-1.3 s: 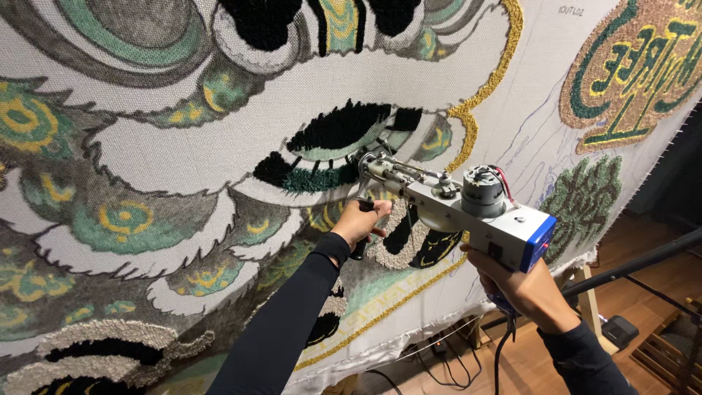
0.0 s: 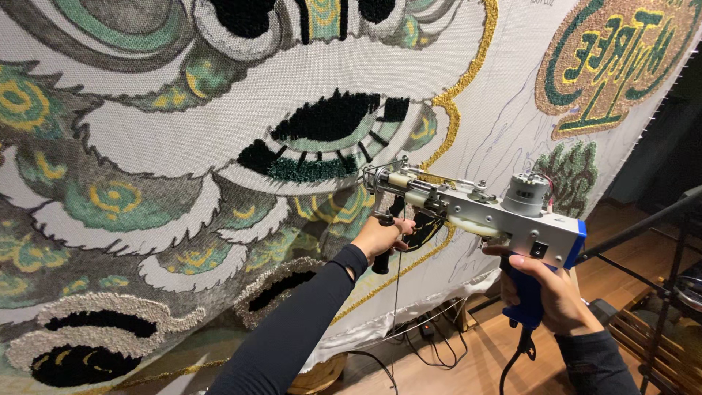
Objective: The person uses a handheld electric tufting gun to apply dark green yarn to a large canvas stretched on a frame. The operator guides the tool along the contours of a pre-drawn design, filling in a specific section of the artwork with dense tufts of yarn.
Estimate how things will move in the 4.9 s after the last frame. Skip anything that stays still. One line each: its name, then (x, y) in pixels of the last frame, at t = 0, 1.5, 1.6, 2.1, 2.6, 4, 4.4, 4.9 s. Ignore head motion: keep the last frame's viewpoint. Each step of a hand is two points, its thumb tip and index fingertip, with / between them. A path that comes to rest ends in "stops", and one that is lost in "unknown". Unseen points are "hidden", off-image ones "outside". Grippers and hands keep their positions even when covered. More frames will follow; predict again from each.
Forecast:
silver and blue electric tufting gun: (499, 219) (444, 200) (445, 201) (443, 200) (459, 197) (499, 209) (489, 204) (446, 203)
left hand: (408, 225)/(414, 224) (371, 198)/(370, 200) (371, 197)/(371, 200) (369, 189)/(372, 191) (382, 194)/(380, 187) (411, 220)/(413, 221) (405, 216)/(405, 221) (375, 197)/(375, 201)
right hand: (516, 258)/(507, 268) (444, 236)/(453, 249) (445, 235)/(453, 248) (442, 235)/(454, 247) (459, 237)/(450, 230) (519, 246)/(497, 247) (504, 239)/(501, 257) (450, 237)/(454, 241)

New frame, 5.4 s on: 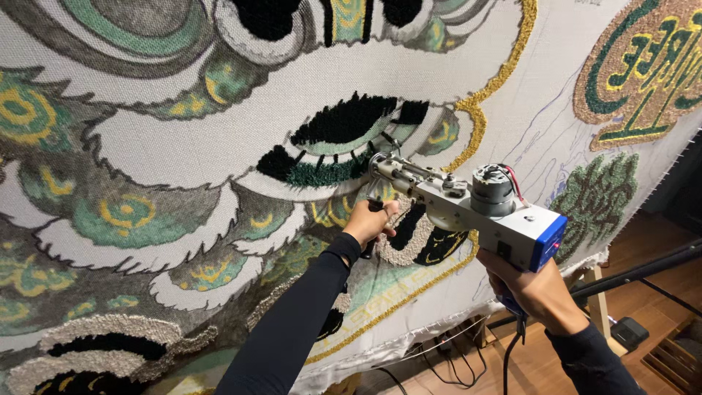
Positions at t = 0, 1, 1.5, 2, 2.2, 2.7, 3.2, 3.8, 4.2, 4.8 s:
silver and blue electric tufting gun: (480, 215) (480, 213) (482, 212) (527, 221) (558, 233) (545, 244) (534, 251) (522, 234) (488, 216) (484, 216)
left hand: (396, 204)/(394, 207) (392, 200)/(395, 200) (394, 199)/(396, 199) (429, 212)/(434, 213) (449, 222)/(454, 225) (442, 230)/(439, 232) (433, 237)/(434, 239) (424, 231)/(430, 234) (403, 213)/(405, 213) (396, 208)/(400, 203)
right hand: (485, 257)/(495, 276) (483, 255)/(494, 276) (484, 254)/(482, 263) (543, 267)/(525, 264) (585, 278)/(546, 267) (571, 292)/(532, 285) (555, 296)/(535, 303) (537, 275)/(530, 292) (496, 262)/(495, 265) (487, 259)/(490, 269)

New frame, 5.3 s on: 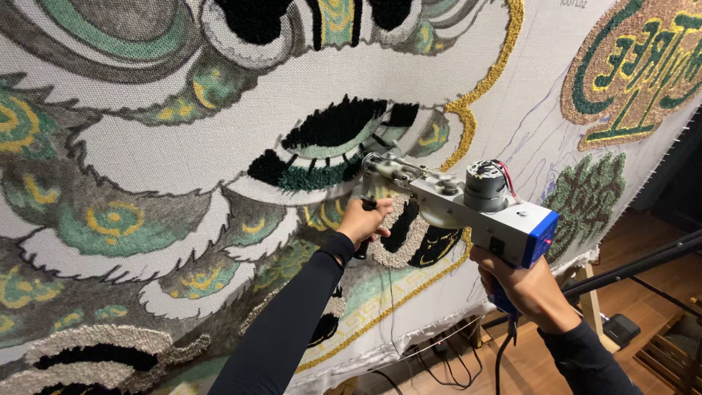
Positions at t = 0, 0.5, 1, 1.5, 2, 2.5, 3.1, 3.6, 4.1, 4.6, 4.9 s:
silver and blue electric tufting gun: (474, 212) (477, 210) (477, 209) (520, 217) (562, 238) (551, 252) (534, 238) (526, 231) (480, 217) stops
left hand: (385, 208)/(391, 202) (387, 204)/(393, 197) (385, 202)/(390, 195) (419, 213)/(425, 217) (444, 227)/(450, 227) (439, 246)/(443, 245) (427, 247)/(423, 252) (420, 243)/(417, 249) (393, 219)/(389, 226) (382, 209)/(383, 219) (380, 203)/(382, 215)
right hand: (481, 258)/(481, 264) (480, 254)/(483, 263) (481, 252)/(471, 251) (537, 261)/(514, 262) (589, 283)/(541, 278) (580, 299)/(544, 298) (562, 282)/(531, 285) (549, 273)/(543, 293) (488, 264)/(490, 269) (484, 261)/(486, 271) (478, 258)/(485, 275)

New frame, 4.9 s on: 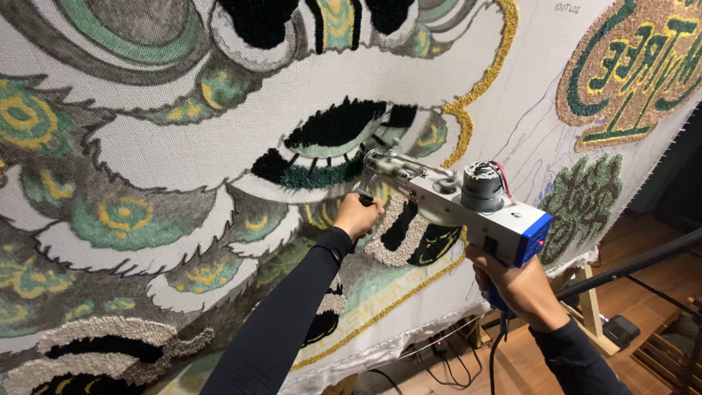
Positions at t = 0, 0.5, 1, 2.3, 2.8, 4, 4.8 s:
silver and blue electric tufting gun: (469, 212) (487, 214) (554, 228) (488, 210) (474, 211) (489, 210) (542, 234)
left hand: (378, 200)/(380, 212) (403, 205)/(395, 195) (442, 219)/(448, 224) (410, 211)/(409, 215) (394, 201)/(397, 207) (408, 200)/(407, 192) (440, 224)/(444, 235)
right hand: (471, 251)/(478, 267) (490, 255)/(476, 248) (582, 278)/(542, 269) (502, 250)/(493, 250) (480, 252)/(481, 260) (492, 250)/(478, 239) (571, 279)/(529, 271)

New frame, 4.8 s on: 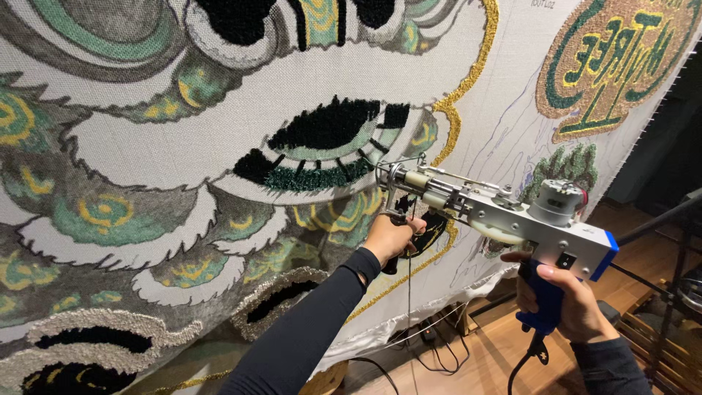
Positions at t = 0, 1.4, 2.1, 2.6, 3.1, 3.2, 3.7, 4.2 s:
silver and blue electric tufting gun: (518, 226) (502, 226) (508, 233) (503, 223) (477, 214) (465, 210) (450, 210) (450, 210)
left hand: (420, 217)/(424, 228) (410, 227)/(407, 233) (412, 230)/(412, 238) (411, 227)/(406, 235) (396, 210)/(393, 218) (387, 205)/(385, 212) (377, 193)/(373, 209) (378, 192)/(374, 206)
right hand: (545, 269)/(507, 263) (521, 265)/(490, 261) (530, 273)/(493, 268) (522, 263)/(488, 259) (487, 253)/(474, 249) (473, 249)/(466, 244) (454, 247)/(463, 259) (453, 247)/(463, 257)

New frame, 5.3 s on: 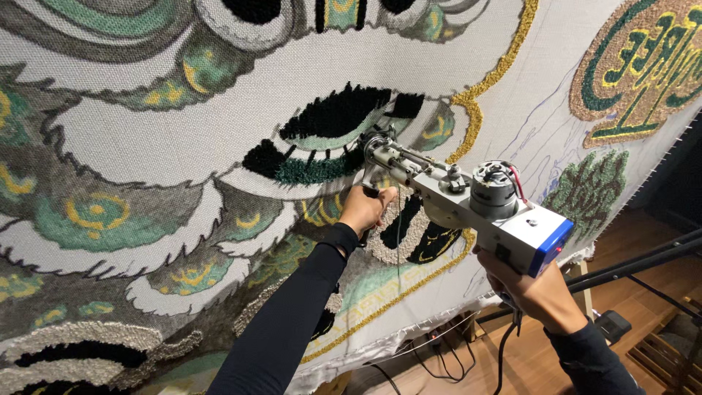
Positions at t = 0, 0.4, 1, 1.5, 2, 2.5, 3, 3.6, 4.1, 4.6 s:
silver and blue electric tufting gun: (480, 214) (516, 211) (585, 239) (549, 243) (525, 234) (514, 229) (527, 247) (523, 246) (500, 229) (458, 226)
left hand: (394, 190)/(391, 201) (414, 209)/(418, 195) (467, 228)/(457, 236) (437, 237)/(443, 238) (420, 241)/(422, 244) (416, 228)/(412, 237) (420, 243)/(422, 247) (420, 238)/(418, 243) (406, 225)/(403, 236) (378, 209)/(373, 220)
right hand: (484, 258)/(486, 265) (525, 255)/(502, 241) (624, 299)/(560, 282) (582, 295)/(530, 285) (557, 284)/(515, 277) (536, 276)/(511, 287) (552, 298)/(512, 290) (549, 295)/(511, 288) (513, 277)/(503, 287) (468, 272)/(475, 282)

